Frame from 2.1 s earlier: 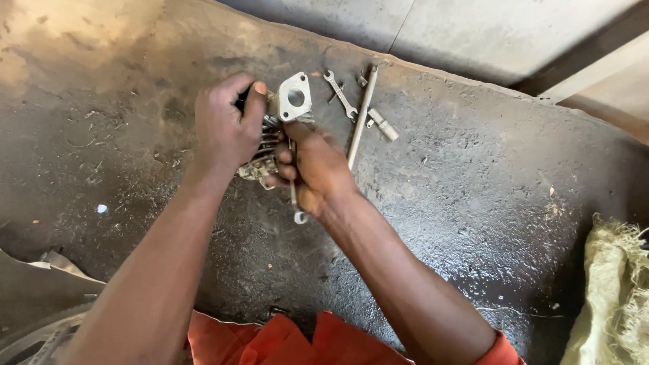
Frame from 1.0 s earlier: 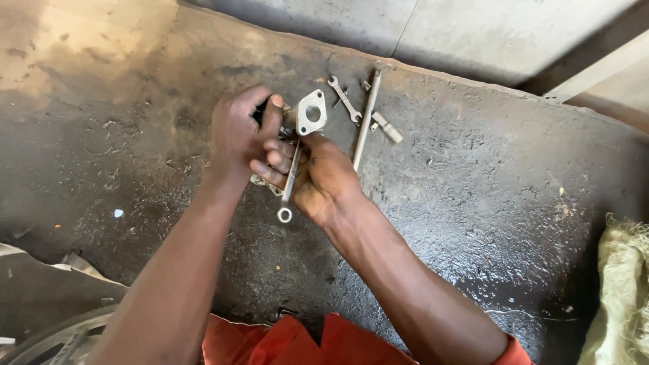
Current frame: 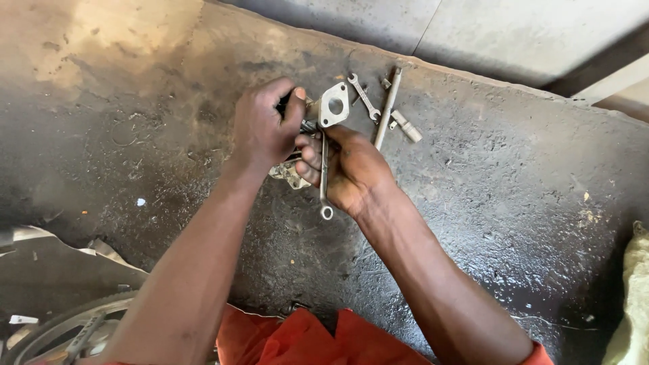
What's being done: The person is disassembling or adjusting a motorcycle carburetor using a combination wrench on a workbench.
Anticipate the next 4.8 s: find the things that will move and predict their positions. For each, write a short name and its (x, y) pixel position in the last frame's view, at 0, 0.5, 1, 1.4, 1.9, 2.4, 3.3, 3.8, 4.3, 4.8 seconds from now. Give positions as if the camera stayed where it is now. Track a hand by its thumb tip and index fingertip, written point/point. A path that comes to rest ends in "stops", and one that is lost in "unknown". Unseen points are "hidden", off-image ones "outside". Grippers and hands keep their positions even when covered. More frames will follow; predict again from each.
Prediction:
finned metal engine part with flanged intake pipe: (304, 134) (310, 145) (315, 147) (313, 144) (301, 144) (308, 142) (300, 139) stops
long combination wrench: (324, 173) (330, 177) (336, 180) (340, 182) (343, 180) (357, 160) hidden hidden (323, 175) (324, 174)
left hand: (302, 92)/(294, 112) (312, 95)/(299, 114) (320, 103)/(306, 117) (320, 94)/(307, 110) (301, 90)/(296, 110) (310, 90)/(299, 108) (294, 85)/(292, 111) (298, 88)/(295, 111) (302, 88)/(296, 110) (296, 92)/(290, 115)
right hand: (325, 124)/(314, 134) (335, 135)/(328, 140) (343, 143)/(338, 145) (343, 133)/(334, 136) (321, 130)/(324, 135) (334, 140)/(323, 147) (318, 130)/(323, 137) (329, 130)/(337, 148) (328, 128)/(317, 133) (323, 134)/(322, 143)

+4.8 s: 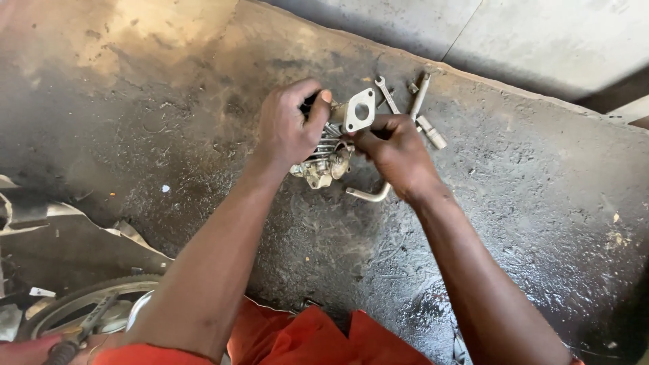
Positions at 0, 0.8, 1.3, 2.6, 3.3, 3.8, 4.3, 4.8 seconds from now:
long combination wrench: (347, 174) (349, 172) hidden (368, 166) hidden hidden (329, 174) hidden
left hand: (327, 92)/(318, 114) (345, 96)/(332, 112) (335, 95)/(319, 112) (321, 90)/(313, 111) (310, 89)/(317, 101) (312, 89)/(316, 108) (319, 91)/(310, 109) (328, 92)/(314, 112)
right hand: (351, 135)/(349, 144) (359, 129)/(350, 135) (357, 136)/(351, 139) (342, 132)/(338, 139) (336, 132)/(333, 139) (345, 136)/(348, 148) (338, 128)/(323, 134) (353, 132)/(356, 144)

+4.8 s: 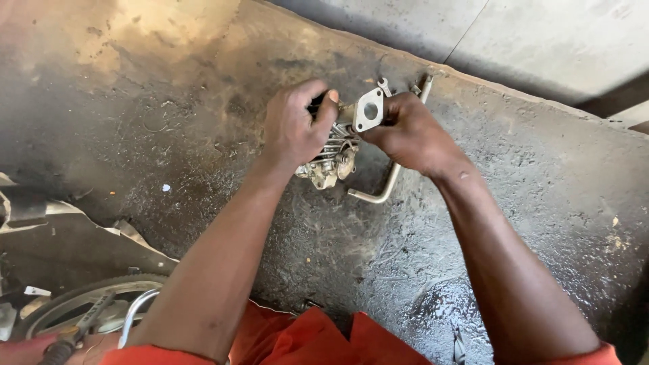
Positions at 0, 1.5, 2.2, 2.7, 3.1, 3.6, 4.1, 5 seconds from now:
long combination wrench: hidden hidden (359, 176) (364, 178) (368, 180) (372, 168) (374, 163) (378, 153)
left hand: (336, 94)/(321, 113) (349, 92)/(335, 107) (353, 93)/(339, 109) (354, 95)/(345, 112) (351, 95)/(338, 108) (344, 90)/(333, 105) (346, 97)/(333, 113) (342, 96)/(328, 110)
right hand: (361, 134)/(363, 146) (376, 129)/(375, 141) (370, 130)/(358, 144) (376, 143)/(375, 137) (367, 131)/(357, 154) (362, 128)/(357, 150) (366, 141)/(367, 128) (367, 137)/(365, 145)

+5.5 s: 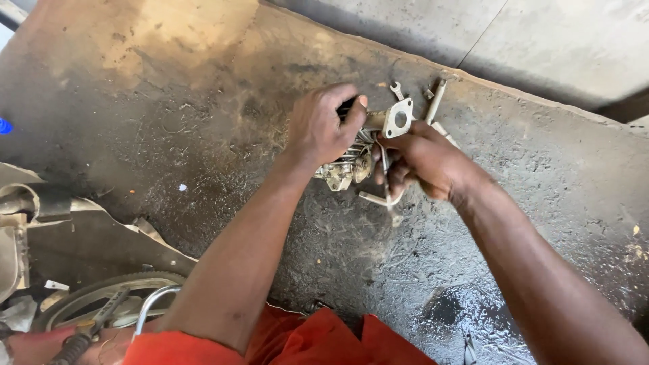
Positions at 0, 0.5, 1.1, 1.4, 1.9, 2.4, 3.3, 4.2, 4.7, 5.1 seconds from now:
long combination wrench: (386, 178) (401, 171) (388, 178) (381, 182) (366, 143) (369, 175) (393, 159) (397, 171) (375, 140) (364, 151)
left hand: (364, 100)/(351, 114) (363, 101)/(349, 113) (362, 138)/(366, 114) (360, 135)/(367, 108) (359, 135)/(368, 108) (356, 134)/(364, 109) (356, 140)/(362, 114) (361, 139)/(360, 116) (362, 138)/(362, 114) (356, 131)/(357, 101)
right hand: (379, 144)/(371, 164) (382, 143)/(378, 162) (384, 138)/(378, 147) (374, 136)/(367, 150) (380, 156)/(378, 161) (366, 143)/(354, 163) (378, 148)/(374, 154) (372, 140)/(372, 150) (391, 141)/(389, 150) (368, 151)/(365, 156)

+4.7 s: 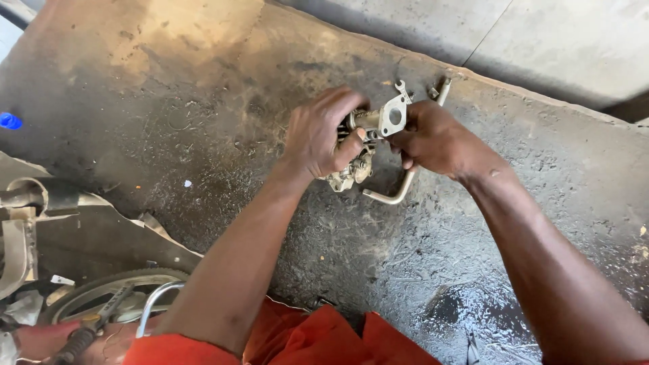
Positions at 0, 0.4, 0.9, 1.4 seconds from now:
long combination wrench: (381, 139) (370, 150) (383, 167) (382, 175)
left hand: (368, 136)/(368, 112) (362, 129)/(364, 100) (359, 111)/(374, 90) (360, 126)/(381, 96)
right hand: (397, 140)/(395, 148) (374, 149)/(370, 155) (377, 127)/(365, 153) (379, 127)/(373, 139)

